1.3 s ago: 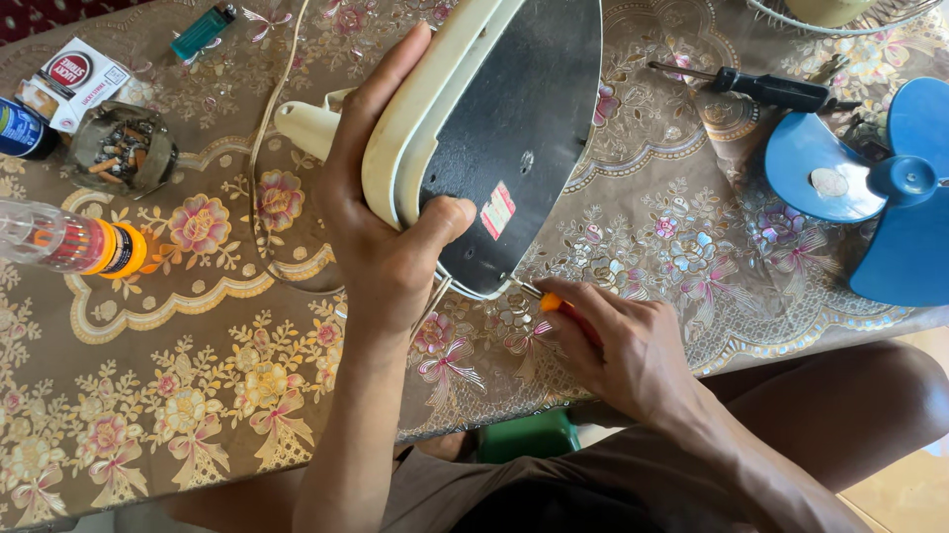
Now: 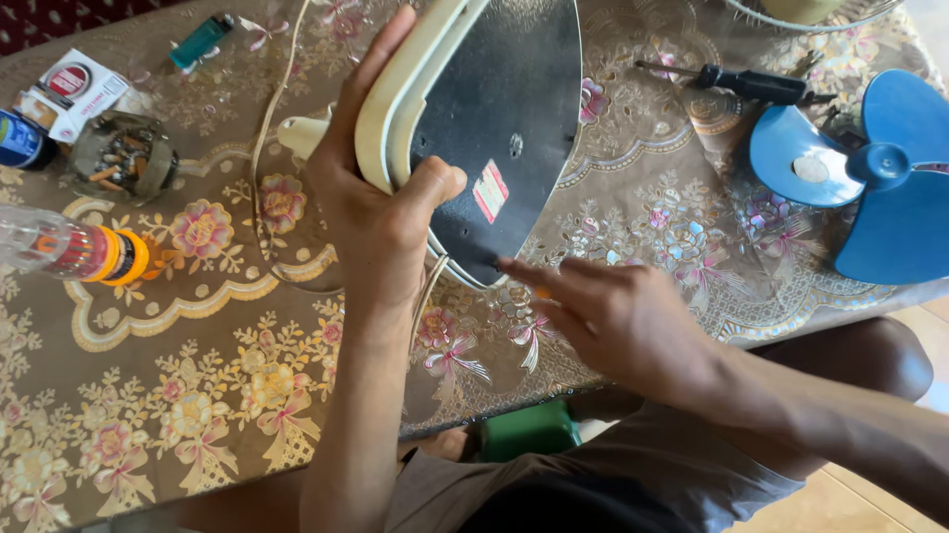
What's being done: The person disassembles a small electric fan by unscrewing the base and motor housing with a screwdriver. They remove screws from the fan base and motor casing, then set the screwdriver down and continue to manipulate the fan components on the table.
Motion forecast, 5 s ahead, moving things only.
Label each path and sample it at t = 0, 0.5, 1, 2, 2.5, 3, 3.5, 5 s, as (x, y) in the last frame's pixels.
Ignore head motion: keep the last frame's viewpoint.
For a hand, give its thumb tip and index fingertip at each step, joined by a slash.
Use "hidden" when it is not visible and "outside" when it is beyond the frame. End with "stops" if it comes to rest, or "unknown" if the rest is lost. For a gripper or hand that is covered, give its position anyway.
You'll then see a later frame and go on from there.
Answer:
orange and red screwdriver: (552, 301) (536, 283) (559, 288) (559, 283) (557, 273) (561, 277) stops
left hand: (439, 169)/(407, 30) (437, 171)/(404, 41) (439, 172)/(398, 41) (437, 181)/(393, 50) stops
right hand: (554, 312)/(540, 269) (561, 302)/(520, 251) (555, 279)/(561, 282) (576, 294)/(558, 283) (560, 288)/(562, 268) (569, 294)/(565, 265) (571, 292)/(573, 259) (587, 289)/(568, 262)

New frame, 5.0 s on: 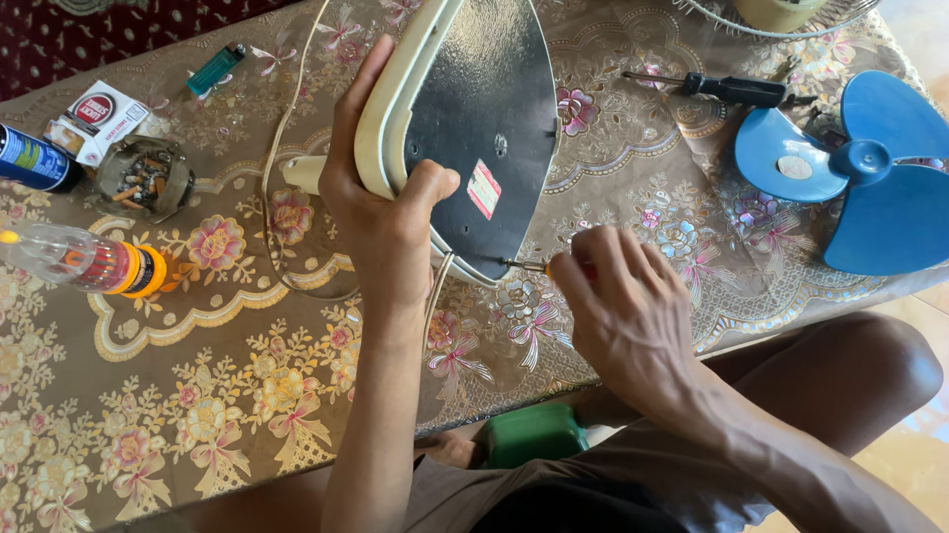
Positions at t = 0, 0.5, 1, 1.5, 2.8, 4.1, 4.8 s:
cream fan base with black bottom plate: (467, 124) (468, 124) (466, 124) (466, 125) (493, 120) (510, 123) (515, 123)
orange and red screwdriver: (560, 269) (562, 270) (564, 273) (571, 275) (778, 111) (714, 151) (613, 249)
left hand: (440, 184)/(393, 65) (441, 182)/(392, 66) (440, 182)/(390, 66) (442, 179)/(390, 67) (471, 192)/(337, 102) (436, 124)/(379, 7) (499, 213)/(379, 127)
right hand: (582, 285)/(563, 258) (579, 288)/(562, 265) (574, 280)/(569, 262) (568, 276)/(568, 250) (758, 106)/(773, 88) (695, 156)/(699, 117) (594, 261)/(582, 199)

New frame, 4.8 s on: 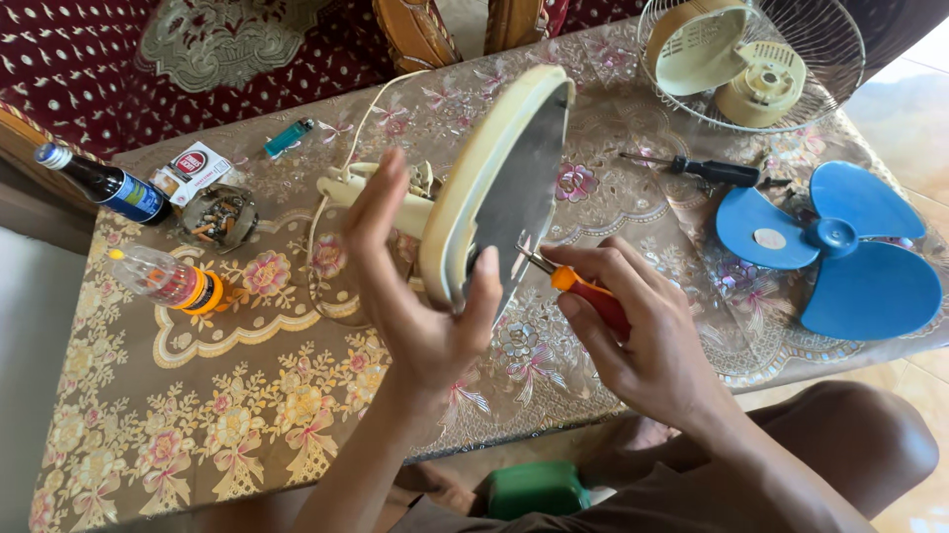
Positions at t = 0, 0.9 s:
cream fan base with black bottom plate: (497, 190) (519, 187)
left hand: (484, 254)/(399, 188) (518, 243)/(471, 173)

